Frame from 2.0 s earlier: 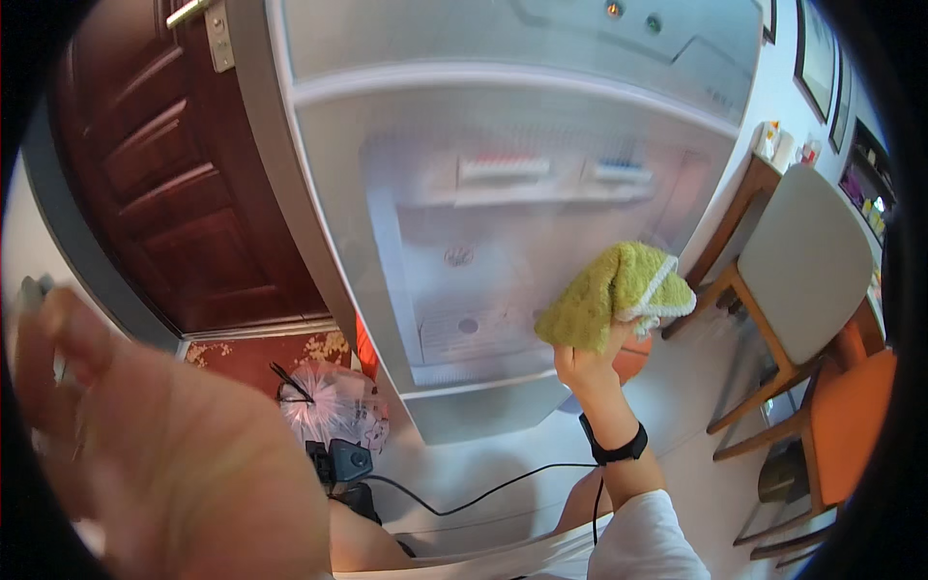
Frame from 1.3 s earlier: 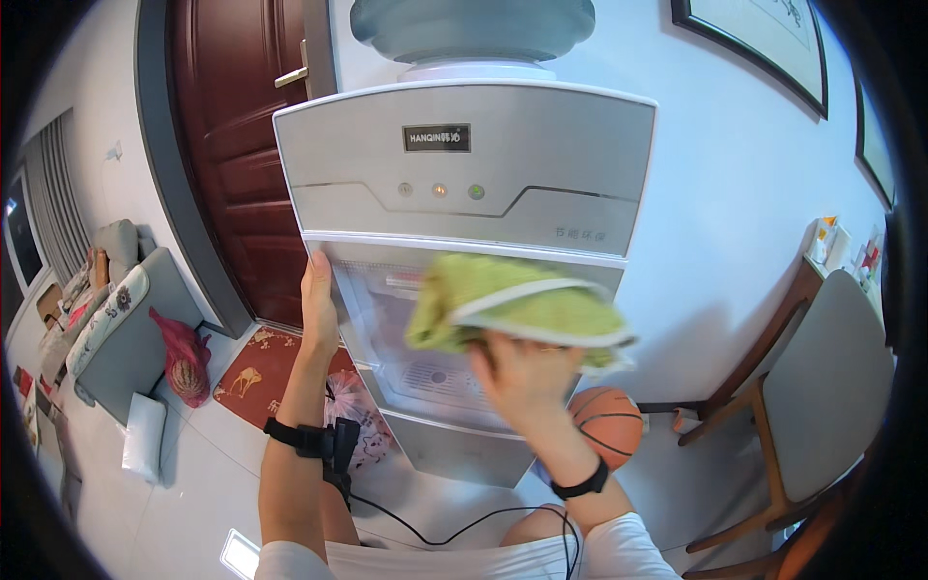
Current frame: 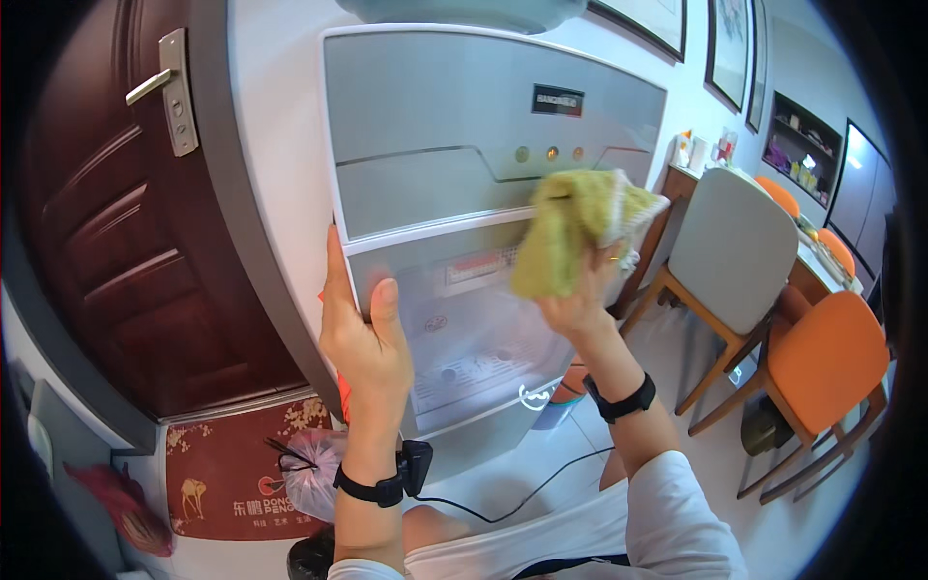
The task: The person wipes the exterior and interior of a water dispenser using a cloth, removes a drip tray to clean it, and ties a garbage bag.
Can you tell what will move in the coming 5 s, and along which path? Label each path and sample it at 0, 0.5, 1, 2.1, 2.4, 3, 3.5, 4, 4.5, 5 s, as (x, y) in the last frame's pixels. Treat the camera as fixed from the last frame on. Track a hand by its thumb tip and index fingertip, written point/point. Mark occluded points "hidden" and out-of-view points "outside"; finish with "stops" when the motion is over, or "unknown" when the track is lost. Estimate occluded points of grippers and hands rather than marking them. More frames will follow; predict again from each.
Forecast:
green cleaning cloth: (583, 225) (612, 248) (647, 350) (506, 231) (430, 246) (554, 222) (545, 249) (517, 257) (430, 295) (510, 292)
transparent dispenser door with white frame: (471, 322) (482, 312) (545, 346) (349, 526) (343, 516) (319, 497) (316, 500) (315, 508) (311, 503) hidden
left hand: (386, 275)/(336, 236) (337, 280)/(318, 256) (643, 360)/(570, 262) unknown
right hand: (526, 274)/(554, 218) (593, 262)/(588, 243) (615, 397)/(616, 369) (461, 257)/(492, 210) (370, 294)/(390, 245) (534, 252)/(554, 212) (538, 263)/(546, 233) (504, 266)/(505, 253) (424, 316)/(419, 296) (496, 312)/(507, 276)

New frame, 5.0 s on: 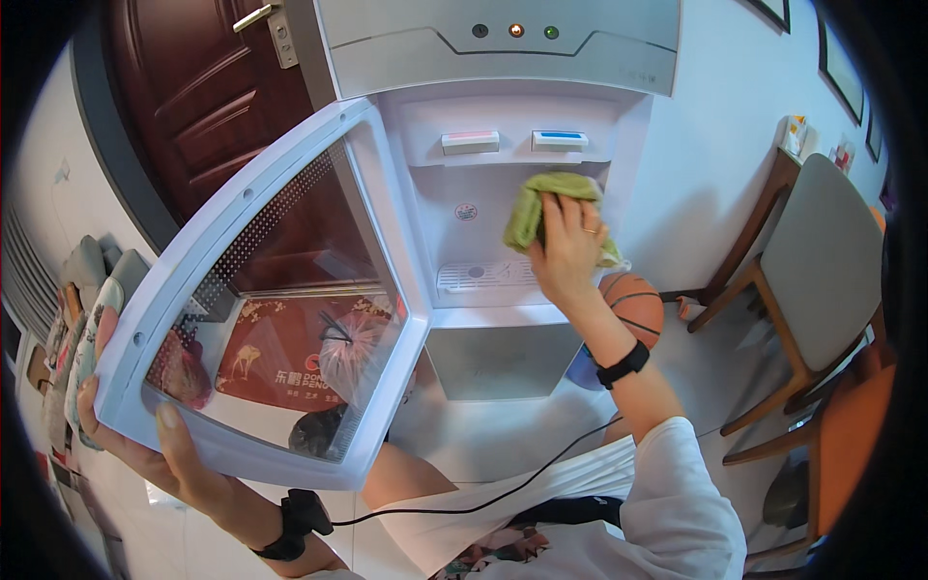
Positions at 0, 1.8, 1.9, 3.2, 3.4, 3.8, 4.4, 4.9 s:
green cleaning cloth: (552, 210) (598, 214) (596, 217) (427, 328) (397, 377) (416, 333) (377, 426) (441, 301)
transparent dispenser door with white frame: hidden (290, 303) (289, 305) (263, 314) (263, 316) (271, 334) (267, 337) (276, 337)
right hand: (536, 229)/(549, 192) (579, 238)/(581, 211) (578, 243)/(580, 217) (437, 345)/(428, 322) (410, 401)/(390, 384) (427, 352)/(413, 335) (398, 453)/(374, 442) (460, 294)/(452, 273)

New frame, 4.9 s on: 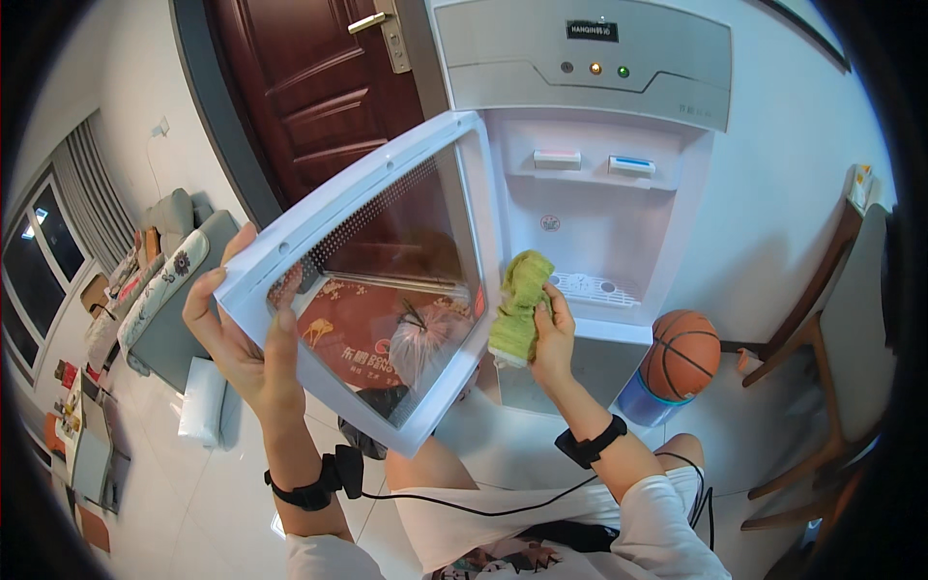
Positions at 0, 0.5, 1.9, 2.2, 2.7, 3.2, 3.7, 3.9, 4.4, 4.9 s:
green cleaning cloth: (519, 304) (467, 203) (378, 172) (264, 244) (460, 189) (342, 304) (427, 208) (443, 273) (392, 273) (390, 270)
transparent dispenser door with white frame: (380, 283) (386, 285) (398, 304) (414, 240) (382, 298) (379, 296) (361, 307) (361, 297) (382, 299) (371, 296)
left hand: (286, 307)/(216, 268) (298, 316)/(223, 280) (304, 328)/(246, 268) (226, 365)/(201, 264) (278, 334)/(215, 269) (241, 346)/(197, 302) (243, 336)/(200, 288) (237, 334)/(194, 289) (270, 325)/(216, 275) (199, 357)/(212, 265)
right hand: (537, 301)/(533, 281) (476, 220)/(471, 188) (398, 150)/(402, 147) (278, 301)/(274, 242) (453, 198)/(475, 166) (341, 354)/(334, 306) (410, 241)/(427, 202) (425, 285)/(434, 252) (379, 311)/(387, 249) (382, 295)/(387, 256)

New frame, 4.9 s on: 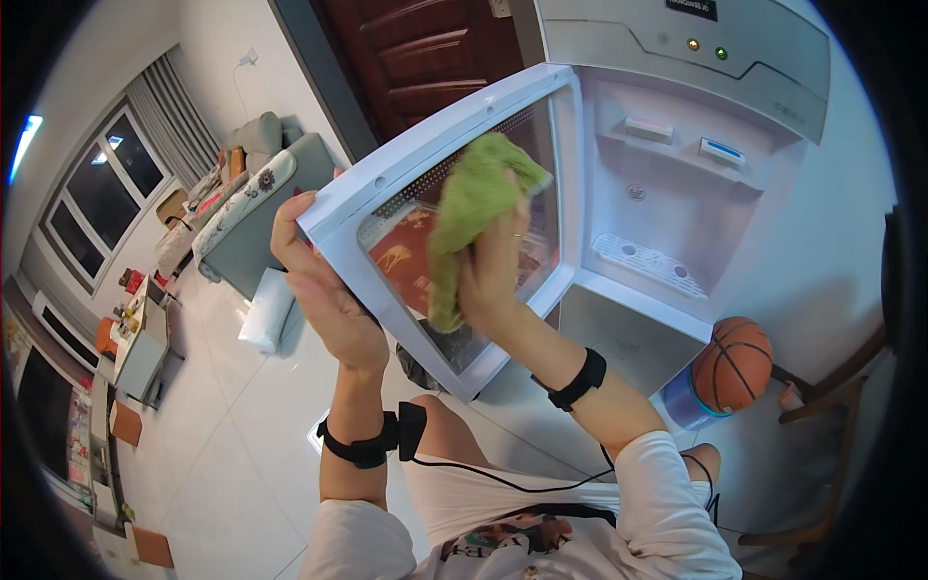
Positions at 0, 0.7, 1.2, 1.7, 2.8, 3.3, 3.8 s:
green cleaning cloth: (474, 210) (472, 334) (517, 216) (605, 288) (635, 311) (635, 311) (607, 294)
transparent dispenser door with white frame: (452, 232) (440, 222) (425, 219) (424, 207) stops
left hand: (277, 272)/(299, 190) (366, 217)/(293, 181) (347, 226)/(278, 189) (360, 238)/(279, 205) (576, 543)/(595, 533) outside (661, 493)/(675, 483)
right hand: (462, 233)/(473, 197) (489, 355)/(478, 347) (526, 239)/(529, 226) (607, 311)/(605, 284) (647, 326)/(640, 302) (652, 323)/(638, 300) (628, 316)/(617, 288)

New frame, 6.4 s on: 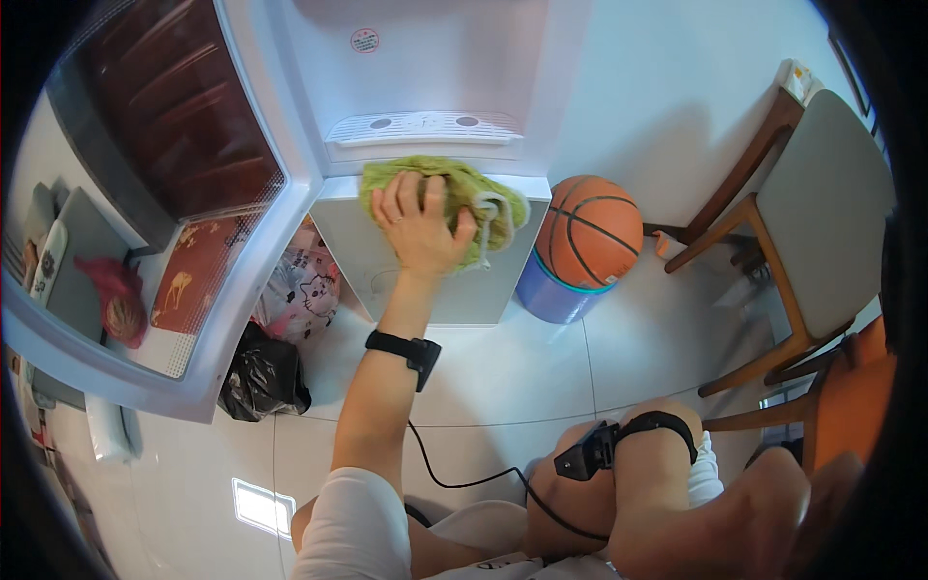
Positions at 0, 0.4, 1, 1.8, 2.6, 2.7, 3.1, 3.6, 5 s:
green cleaning cloth: (447, 203) (522, 204) (402, 211) (421, 198) (414, 160) (415, 162) (389, 183) (444, 185) (458, 192)
left hand: (463, 207)/(436, 175) (536, 220)/(525, 184) (420, 211)/(381, 195) (449, 206)/(420, 172) (450, 161)/(423, 124) (451, 161)/(426, 126) (416, 177)/(378, 160) (477, 200)/(468, 176) (416, 151)/(369, 133)

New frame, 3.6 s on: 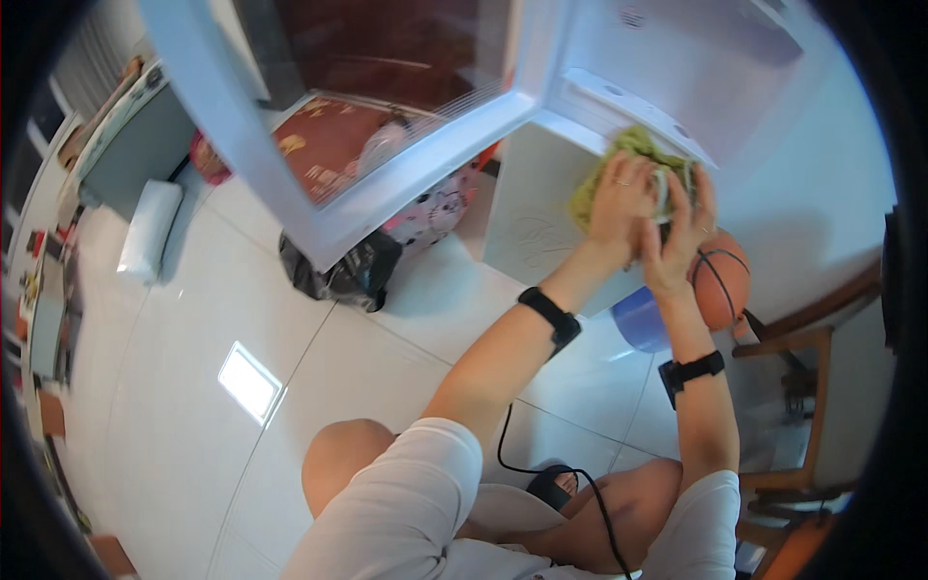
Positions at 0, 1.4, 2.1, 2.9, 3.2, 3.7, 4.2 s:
green cleaning cloth: (635, 174) (641, 186) (631, 192) (644, 164) (648, 188) (664, 192) (668, 191)
white slotted drip tray: (638, 110) (638, 110) (617, 117) (627, 260) (589, 320) (459, 277) (308, 193)
left hand: (650, 202)/(652, 178) (629, 132)/(598, 94) (585, 90)/(569, 88) (586, 198)/(582, 196) (562, 259)/(556, 259) (400, 242)/(407, 241) (272, 188)/(267, 196)
right hand: (659, 212)/(678, 178) (636, 211)/(635, 169) (634, 215)/(636, 176) (623, 204)/(632, 167) (653, 212)/(653, 172) (673, 206)/(673, 169) (678, 200)/(681, 166)

